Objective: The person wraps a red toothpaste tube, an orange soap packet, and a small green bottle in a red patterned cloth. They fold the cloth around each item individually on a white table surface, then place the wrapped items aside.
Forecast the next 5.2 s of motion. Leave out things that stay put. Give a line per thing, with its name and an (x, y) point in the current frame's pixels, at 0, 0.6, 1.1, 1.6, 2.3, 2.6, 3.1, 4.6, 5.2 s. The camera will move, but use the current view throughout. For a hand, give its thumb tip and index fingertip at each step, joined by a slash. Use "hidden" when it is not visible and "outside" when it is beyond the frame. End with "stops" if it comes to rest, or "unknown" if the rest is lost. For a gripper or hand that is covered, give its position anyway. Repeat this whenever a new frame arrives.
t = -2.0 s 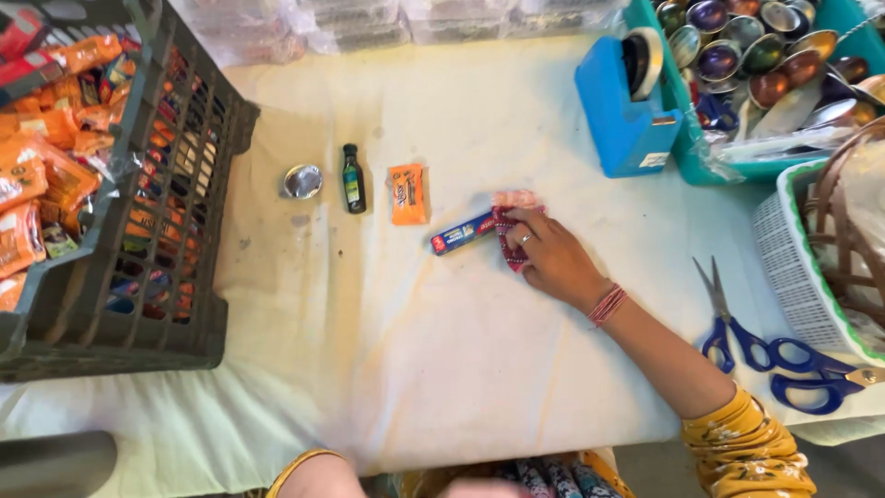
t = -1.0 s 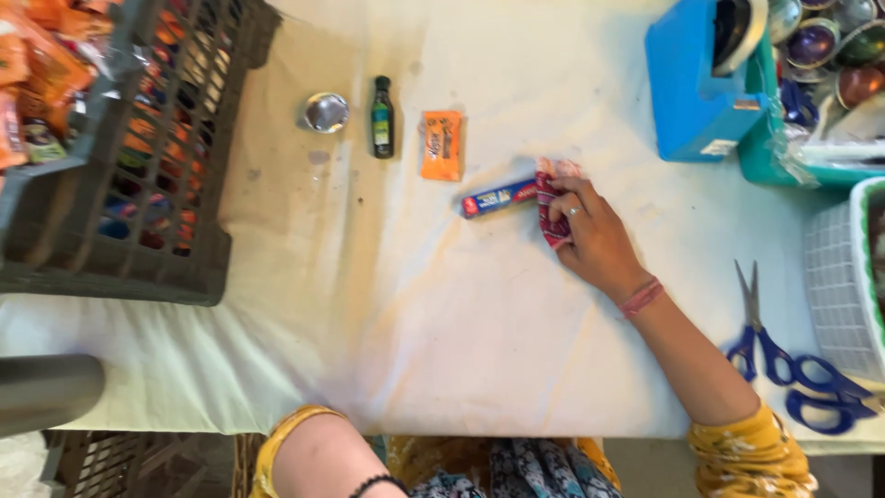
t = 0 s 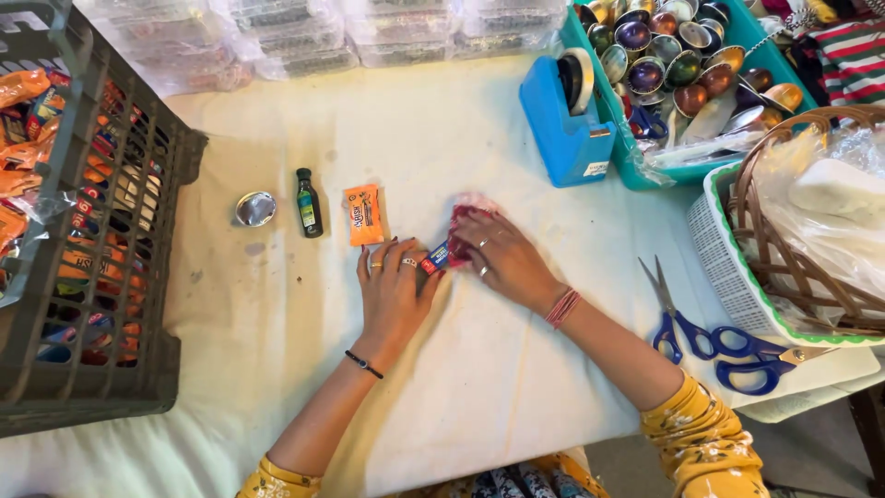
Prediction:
red patterned cloth: (467, 227) (461, 247) (450, 256) (448, 258) (488, 235) (479, 239) (479, 240) (455, 245) (477, 234)
left hand: (434, 277)/(424, 257) (438, 278)/(429, 260) (425, 275)/(429, 255) (427, 289)/(429, 262) (433, 274)/(437, 254) (445, 286)/(437, 266) (439, 279)/(429, 239) (433, 280)/(430, 258) (431, 276)/(423, 257)
right hand: (472, 253)/(456, 229) (475, 268)/(450, 256) (466, 277)/(446, 272) (456, 283)/(439, 270) (489, 241)/(481, 225) (479, 258)/(464, 244) (483, 257)/(463, 246) (460, 277)/(446, 267) (481, 245)/(467, 231)

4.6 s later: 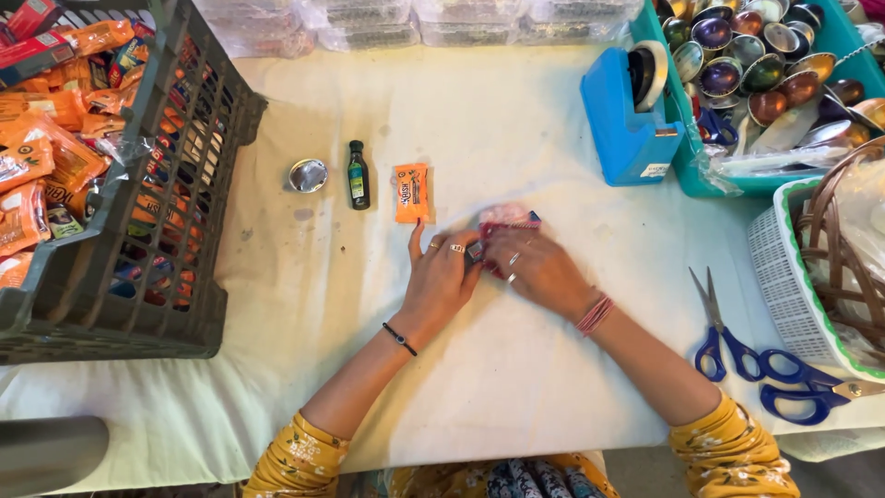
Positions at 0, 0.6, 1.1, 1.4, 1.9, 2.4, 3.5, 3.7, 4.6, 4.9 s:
red and blue toothpaste box: (484, 246) (493, 237) (490, 232) (503, 249) (504, 255) (466, 270) (517, 246) (526, 242) (506, 228) (472, 245)
red patterned cloth: (503, 232) (527, 224) (529, 220) (523, 222) (518, 233) (485, 284) (534, 220) (536, 215) (500, 240) (484, 263)
left hand: (477, 266)/(476, 244) (475, 261)/(470, 242) (473, 257)/(464, 236) (505, 291)/(495, 238) (510, 313)/(504, 259) (488, 281)/(460, 228) (486, 280)/(496, 252) (489, 285)/(506, 261) (504, 296)/(525, 278) (501, 284)/(460, 216)
right hand: (504, 265)/(492, 254) (529, 234)/(517, 220) (538, 219)/(535, 196) (540, 220)/(533, 211) (535, 226)/(531, 218) (490, 289)/(475, 289) (545, 225)/(541, 211) (547, 223)/(545, 207) (523, 241)/(508, 240) (497, 276)/(478, 260)

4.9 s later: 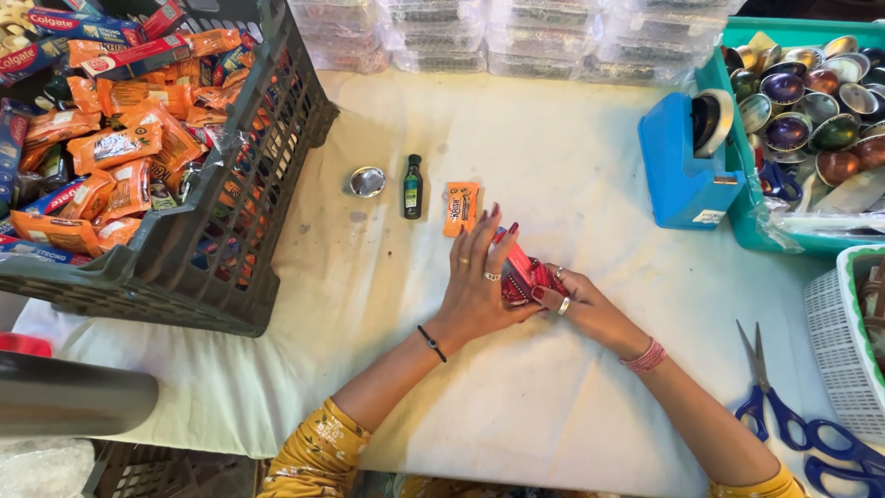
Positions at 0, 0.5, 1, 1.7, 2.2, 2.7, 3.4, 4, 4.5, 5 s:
red and blue toothpaste box: (519, 261) (567, 266) (545, 269) (539, 271) (537, 272) (549, 262) (539, 260) (536, 272) (534, 282) (559, 306)
red patterned cloth: (527, 281) (583, 245) (558, 250) (562, 256) (570, 255) (582, 241) (545, 261) (550, 265) (561, 264) (561, 265)
left hand: (542, 303)/(512, 231) (540, 303)/(552, 279) (536, 291)/(541, 254) (521, 290)/(535, 260) (520, 284)/(527, 239) (526, 286)/(539, 251) (518, 293)/(520, 258) (524, 286)/(529, 258) (525, 320)/(539, 256) (547, 313)/(551, 256)
right hand: (539, 296)/(522, 277) (596, 239)/(584, 229) (564, 264)/(558, 233) (564, 282)/(544, 267) (563, 278)/(556, 257) (580, 276)/(566, 257) (557, 296)/(531, 270) (555, 284)/(548, 259) (568, 264)/(562, 246) (561, 265)/(554, 263)

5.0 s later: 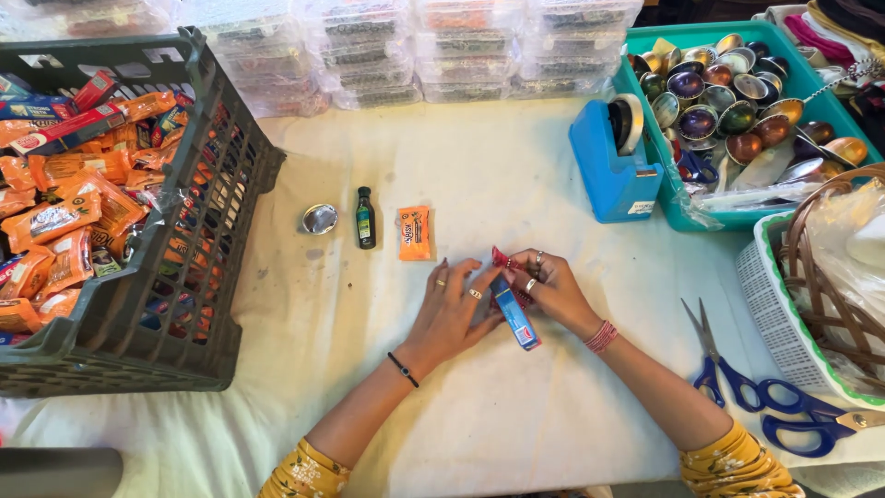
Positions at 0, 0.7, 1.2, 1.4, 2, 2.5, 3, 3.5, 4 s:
red and blue toothpaste box: (514, 313) (499, 291) (486, 280) (492, 287) (481, 275) (472, 270) (519, 279) (517, 312) (515, 299)
red patterned cloth: (512, 274) (531, 251) (510, 261) (521, 266) (504, 299) (502, 290) (532, 267) (524, 275) (533, 268)
left hand: (503, 321)/(498, 266) (484, 302)/(480, 285) (473, 289)/(477, 271) (496, 314)/(488, 267) (495, 318)/(472, 251) (502, 315)/(486, 261) (509, 323)/(514, 277) (503, 323)/(504, 286) (493, 310)/(487, 285)
right hand: (511, 273)/(506, 272) (554, 243)/(542, 236) (520, 265)/(512, 241) (529, 259)/(521, 250) (486, 313)/(473, 298) (503, 302)/(489, 291) (542, 253)/(526, 259) (526, 265)/(517, 255) (542, 254)/(536, 238)

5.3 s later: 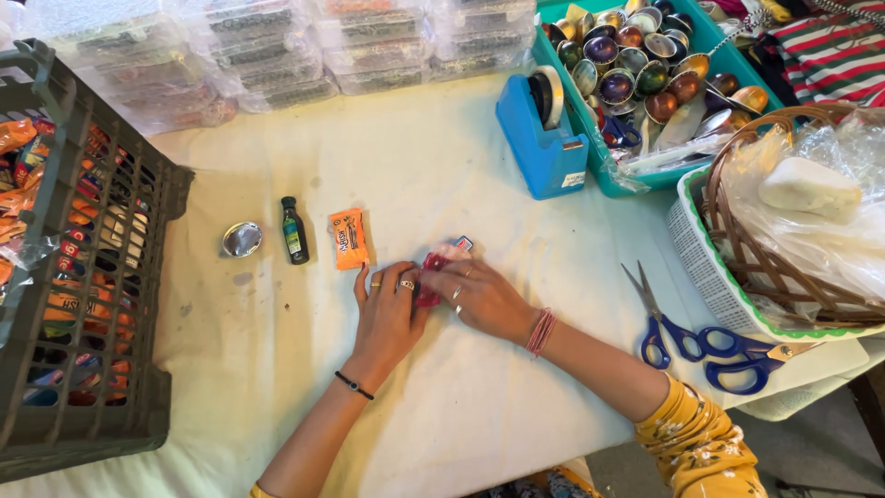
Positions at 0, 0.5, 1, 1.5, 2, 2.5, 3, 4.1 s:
red and blue toothpaste box: (437, 266) (438, 272) (429, 283) hidden hidden hidden (426, 278) (434, 277)
red patterned cloth: (440, 273) (445, 265) (449, 261) (447, 262) (449, 258) (450, 258) (449, 257) (466, 261)
right hand: (455, 294)/(423, 277) (460, 287)/(435, 270) (460, 278)/(439, 258) (446, 292)/(430, 262) (443, 292)/(431, 262) (439, 296)/(434, 255) (453, 282)/(435, 262) (469, 272)/(457, 249)

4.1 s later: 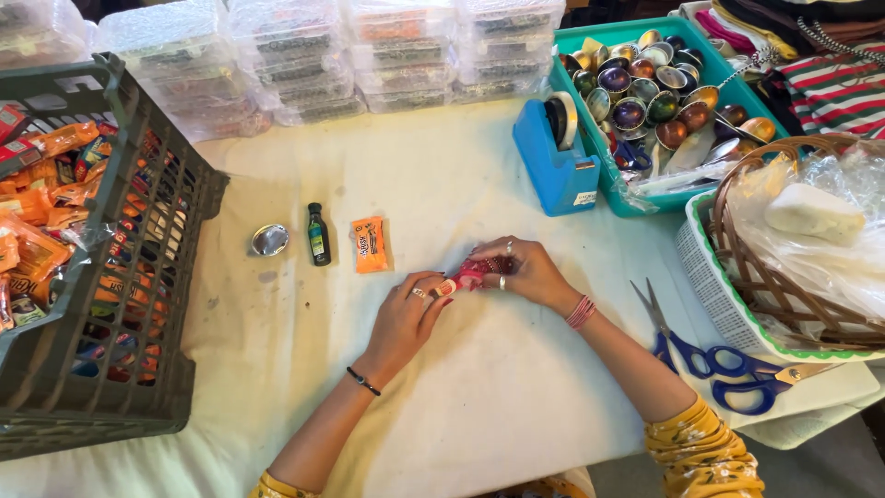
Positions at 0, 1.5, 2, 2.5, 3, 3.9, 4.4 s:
red and blue toothpaste box: (452, 284) (473, 309) (435, 297) (453, 260) (470, 274) (441, 290) (441, 286)
red patterned cloth: (483, 270) (473, 264) (457, 304) (487, 256) (496, 250) (459, 270) (469, 270)
left hand: (446, 299)/(443, 282) (489, 356)/(460, 265) (477, 329)/(426, 252) (464, 307)/(424, 253) (456, 303)/(452, 264) (445, 298)/(435, 279) (435, 301)/(437, 278)
right hand: (486, 280)/(475, 258) (476, 265)/(467, 269) (452, 308)/(443, 307) (489, 258)/(478, 252) (498, 244)/(487, 241) (454, 310)/(445, 282) (467, 299)/(449, 280)

